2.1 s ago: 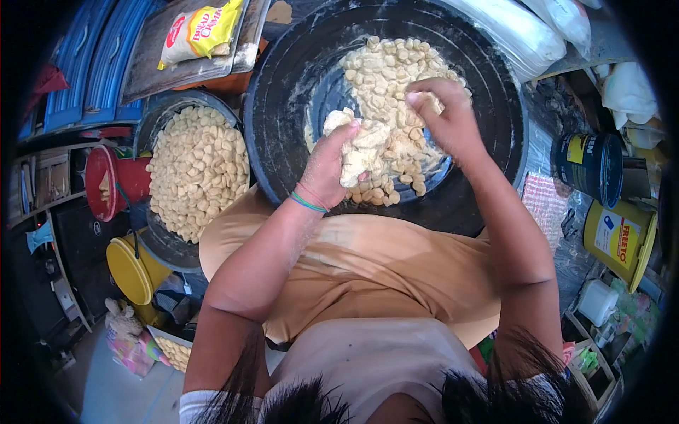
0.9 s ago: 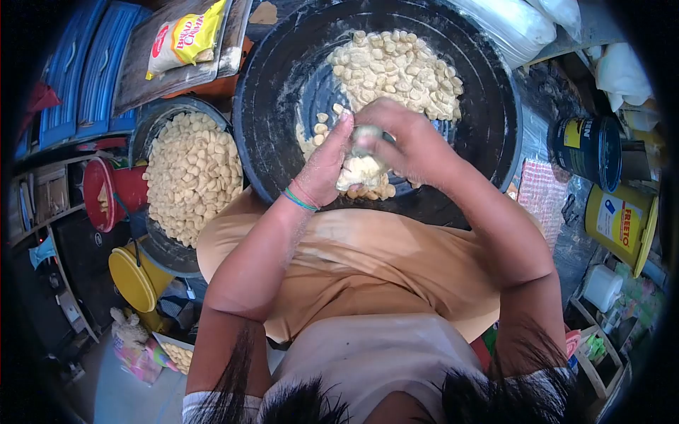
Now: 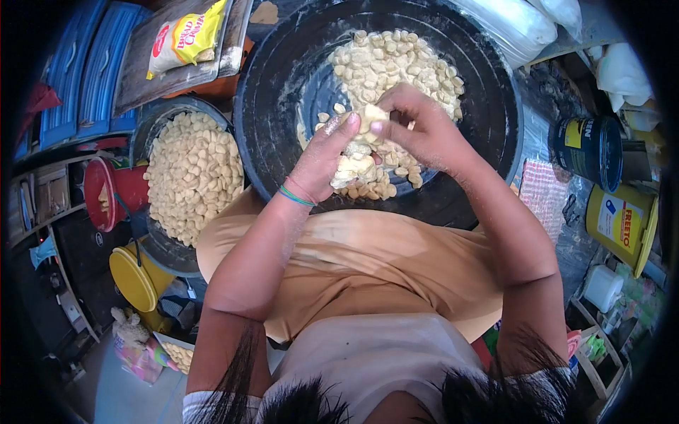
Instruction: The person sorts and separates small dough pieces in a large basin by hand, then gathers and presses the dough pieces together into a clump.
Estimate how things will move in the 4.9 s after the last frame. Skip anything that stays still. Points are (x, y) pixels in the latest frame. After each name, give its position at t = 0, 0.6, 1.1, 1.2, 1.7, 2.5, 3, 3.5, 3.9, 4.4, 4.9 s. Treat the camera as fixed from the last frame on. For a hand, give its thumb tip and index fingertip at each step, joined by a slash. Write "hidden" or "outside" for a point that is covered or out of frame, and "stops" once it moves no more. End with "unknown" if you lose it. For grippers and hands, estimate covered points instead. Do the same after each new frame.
clump of pale dough pieces: (359, 151) (355, 144) (359, 165) (356, 169) (348, 154) (356, 151) (352, 139) (352, 139) hidden hidden hidden
left hand: (354, 112)/(374, 117) (337, 106)/(371, 116) (337, 106)/(381, 119) (329, 102)/(370, 103) (309, 99)/(351, 96) (339, 107)/(378, 122) (332, 104)/(365, 116) (343, 135)/(350, 124) (342, 139)/(341, 137) (354, 167)/(345, 150) (361, 164)/(353, 148)
right hand: (378, 129)/(379, 113) (379, 111)/(371, 96) (382, 109)/(383, 91) (381, 125)/(372, 102) (364, 153)/(354, 127) (358, 146)/(353, 125) (362, 143)/(359, 120) (403, 88)/(397, 79) (404, 111)/(404, 106) (400, 126)/(414, 134) (380, 123)/(377, 126)

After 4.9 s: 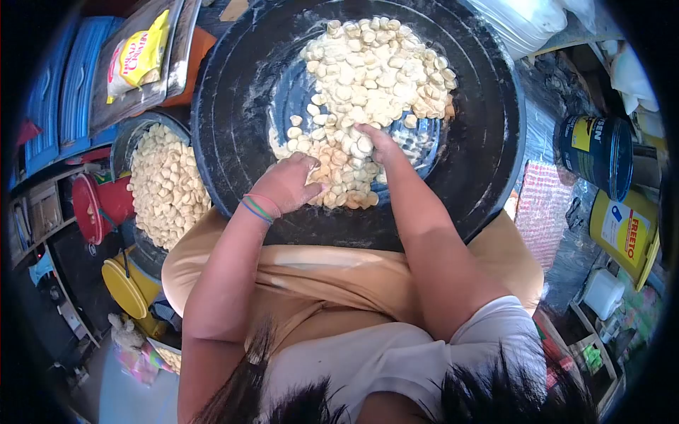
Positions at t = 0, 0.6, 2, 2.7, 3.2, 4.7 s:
clump of pale dough pieces: (360, 143) (276, 162) (276, 179) (284, 168) (309, 183) (316, 196)
left hand: (320, 186)/(314, 165) (194, 170)/(278, 136) (250, 169)/(293, 133) (280, 181)/(311, 139) (302, 205)/(338, 162) (275, 192)/(331, 159)
right hand: (355, 126)/(355, 128) (262, 155)/(267, 131) (312, 227)/(326, 177) (305, 195)/(291, 164) (371, 106)/(364, 126) (350, 119)/(341, 91)

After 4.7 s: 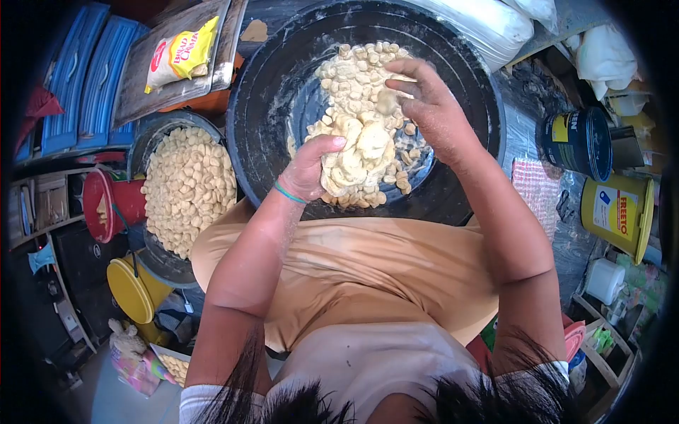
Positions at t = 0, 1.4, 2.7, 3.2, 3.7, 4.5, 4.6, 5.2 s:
clump of pale dough pieces: (358, 155) (363, 157) (354, 163) (334, 142) (330, 138) (340, 144) (338, 145) (349, 159)
left hand: (340, 135)/(371, 124) (366, 143)/(379, 127) (341, 125)/(373, 123) (324, 141)/(347, 117) (326, 137)/(336, 103) (348, 142)/(354, 105) (346, 141)/(351, 108) (349, 159)/(362, 103)
right hand: (394, 85)/(384, 75) (375, 104)/(377, 92) (375, 116)/(370, 97) (398, 82)/(396, 77) (382, 100)/(385, 80) (368, 125)/(363, 110) (370, 118)/(365, 105) (381, 93)/(378, 87)

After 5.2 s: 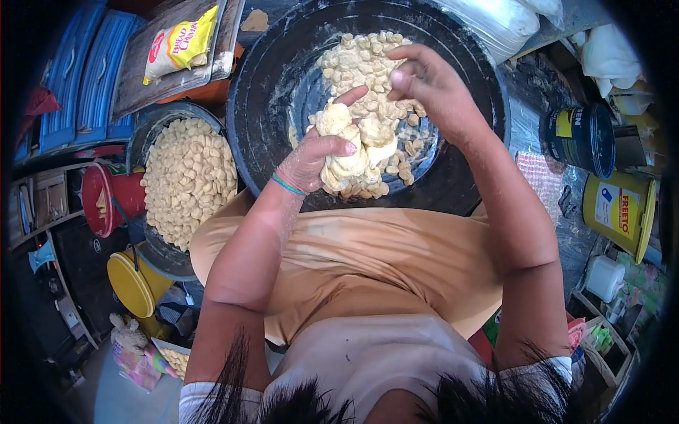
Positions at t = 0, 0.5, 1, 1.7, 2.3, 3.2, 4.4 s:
clump of pale dough pieces: (354, 148) (342, 139) (334, 139) (332, 138) (328, 126) (347, 129) (343, 130)
left hand: (354, 148)/(368, 92) (346, 138)/(363, 94) (336, 129)/(360, 96) (337, 127)/(353, 89) (321, 96)/(344, 97) (358, 121)/(352, 100) (352, 115)/(353, 89)
right hand: (388, 81)/(384, 75) (388, 85)/(389, 69) (404, 76)/(398, 59) (361, 111)/(348, 95) (367, 100)/(370, 82) (388, 70)/(381, 71) (377, 77)/(378, 71)

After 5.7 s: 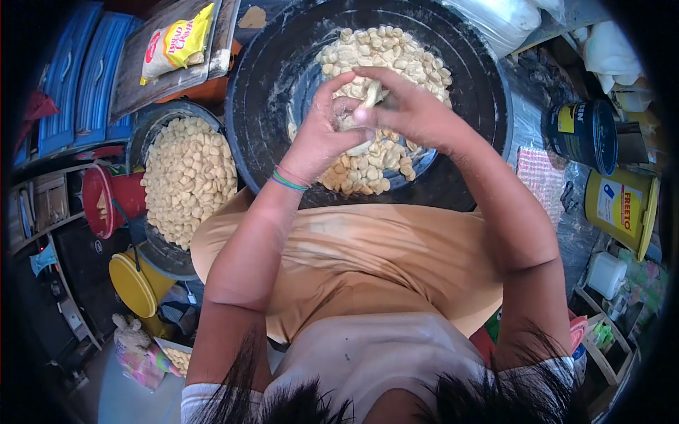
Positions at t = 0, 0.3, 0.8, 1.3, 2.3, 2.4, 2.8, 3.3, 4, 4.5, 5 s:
clump of pale dough pieces: (361, 122) (348, 137) (357, 115) (353, 101) hidden hidden hidden hidden hidden hidden hidden
pile of small floured dough pieces: (379, 101) (379, 101) (379, 101) (379, 101) (367, 102) (367, 102) (363, 95) (366, 94) (362, 103) (359, 97) (357, 83)
left hand: (368, 128)/(357, 83) (357, 125)/(356, 103) (352, 114)/(350, 92) (337, 110)/(338, 97) (292, 124)/(296, 133) (308, 131)/(305, 141) (314, 134)/(324, 138) (320, 103)/(307, 94) (326, 136)/(326, 144) (310, 121)/(313, 131) (300, 105)/(298, 103)
right hand: (361, 108)/(364, 90) (426, 45)/(422, 29) (367, 127)/(361, 106) (386, 71)/(373, 65) (408, 124)/(417, 149) (389, 130)/(393, 160) (335, 121)/(336, 122) (350, 185)/(338, 174) (350, 125)/(355, 137) (338, 141)/(321, 154) (309, 75)/(320, 52)

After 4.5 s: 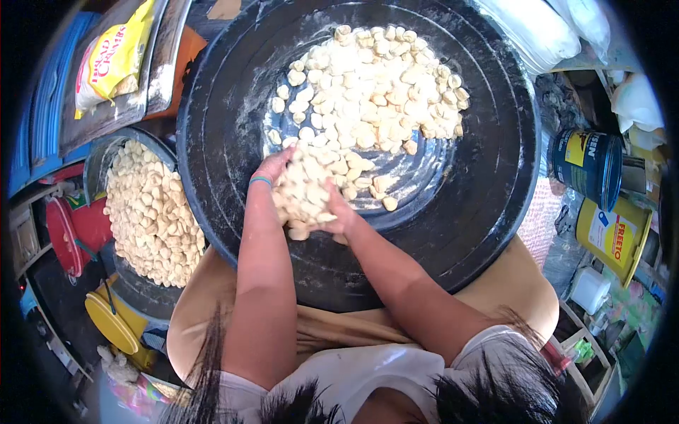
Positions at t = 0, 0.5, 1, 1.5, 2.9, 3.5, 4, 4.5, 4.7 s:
large clump of pale dough pieces: hidden hidden hidden (373, 111) (383, 302) (412, 350) (368, 316) (367, 318) (362, 307)
pile of small floured dough pieces: (355, 119) (355, 104) (359, 110) (363, 116) (412, 139) stops
left hand: (291, 144)/(294, 154) (278, 132)/(276, 126) (325, 144)/(312, 125) (347, 127)/(334, 124) (266, 295)/(414, 236) (200, 275)/(470, 193) (201, 237)/(410, 196) (268, 284)/(381, 205) (316, 289)/(394, 218)
right hand: (326, 178)/(305, 189) (292, 86)/(308, 55) (353, 123)/(358, 111) (421, 135)/(424, 135) (430, 308)/(447, 231) (566, 317)/(599, 232) (470, 323)/(475, 234) (440, 299)/(457, 249) (487, 319)/(458, 266)

